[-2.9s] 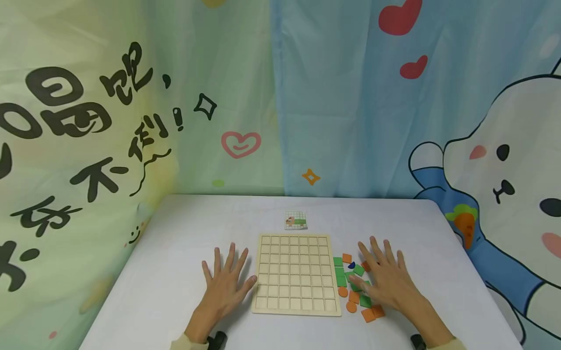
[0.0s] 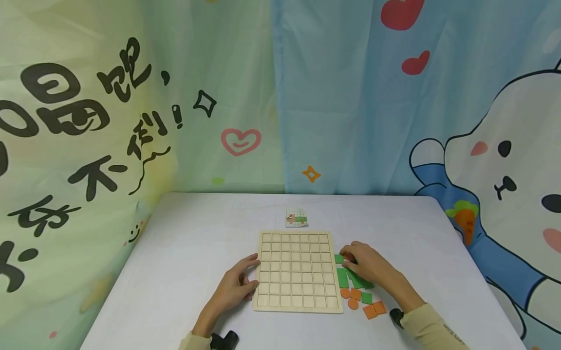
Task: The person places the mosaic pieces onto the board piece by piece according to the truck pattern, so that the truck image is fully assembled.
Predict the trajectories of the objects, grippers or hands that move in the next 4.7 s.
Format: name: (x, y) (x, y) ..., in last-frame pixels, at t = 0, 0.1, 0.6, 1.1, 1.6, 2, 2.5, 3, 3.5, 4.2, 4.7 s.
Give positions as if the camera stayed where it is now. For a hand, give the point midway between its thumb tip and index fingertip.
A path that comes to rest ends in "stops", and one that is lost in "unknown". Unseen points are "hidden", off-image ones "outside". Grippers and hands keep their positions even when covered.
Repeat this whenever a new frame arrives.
green square tile: (339, 259) (339, 259) (340, 258) (340, 260) (339, 262) (336, 263) (330, 265) stops
right hand: (346, 257) (346, 258) (347, 258) (347, 259) (346, 261) (342, 262) (337, 265) (335, 266) (334, 266) (343, 263) (357, 263)

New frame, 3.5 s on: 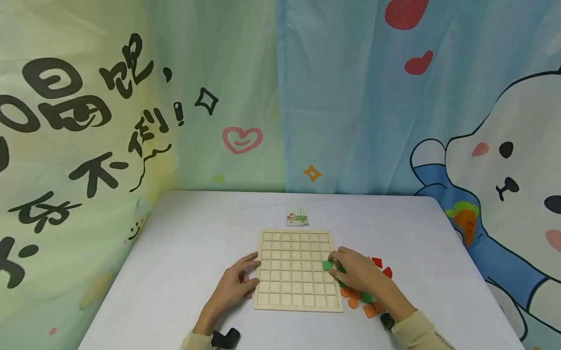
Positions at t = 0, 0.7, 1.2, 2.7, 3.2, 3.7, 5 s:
green square tile: hidden hidden (362, 265) (361, 266) (362, 265) (356, 265) (332, 267)
right hand: (335, 265) (343, 263) (357, 263) (366, 266) (367, 264) (361, 264) (336, 266)

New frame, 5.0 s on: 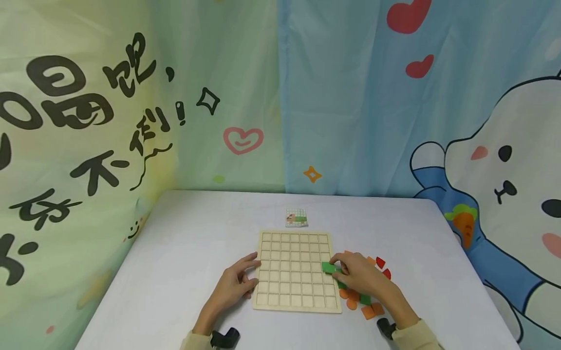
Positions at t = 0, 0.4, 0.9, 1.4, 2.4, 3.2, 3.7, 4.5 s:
green square tile: (331, 268) (322, 268) (317, 266) stops
right hand: (336, 267) (327, 266) (323, 265) (322, 265) (338, 265) (362, 273) (372, 284) (373, 284)

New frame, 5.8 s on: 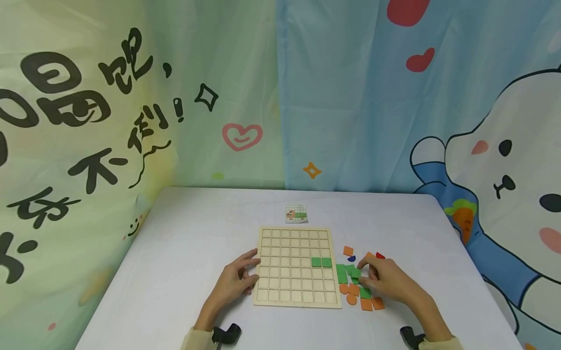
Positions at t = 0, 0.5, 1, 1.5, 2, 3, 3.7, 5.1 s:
green square tile: (355, 273) (350, 272) (333, 273) (328, 272) stops
right hand: (362, 273) (351, 272) (340, 272) (335, 270) (335, 271) (354, 274) (367, 285) (370, 288)

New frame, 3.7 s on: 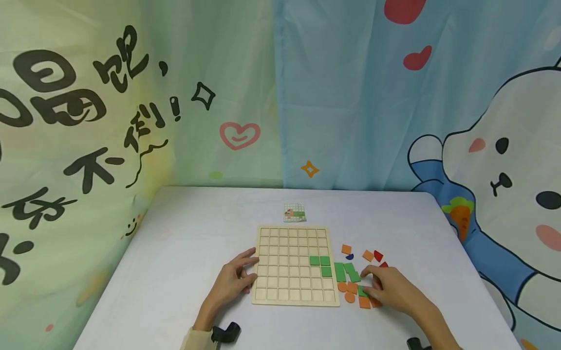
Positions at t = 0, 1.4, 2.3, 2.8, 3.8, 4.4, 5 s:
green square tile: (362, 291) (363, 286) (364, 285) (358, 280) (333, 272) (322, 270) (316, 271)
right hand: (365, 283) (368, 285) (370, 287) (364, 282) (340, 272) (328, 269) (324, 269)

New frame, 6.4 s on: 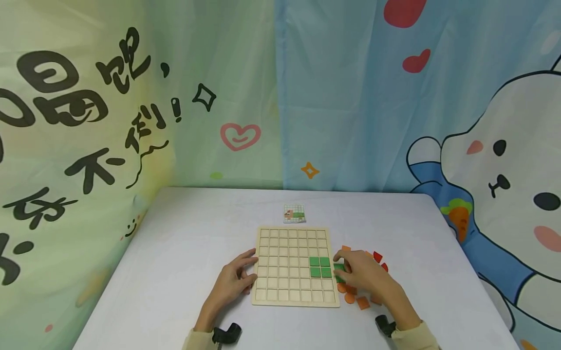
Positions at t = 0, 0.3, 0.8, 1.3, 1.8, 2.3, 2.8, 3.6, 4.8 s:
green square tile: (354, 276) (354, 276) (354, 276) (354, 277) (354, 277) (355, 276) (350, 272) (329, 269) (304, 262)
right hand: (339, 265) (349, 265) (360, 275) (360, 276) (361, 278) (361, 277) (356, 273) (336, 268) (311, 260)

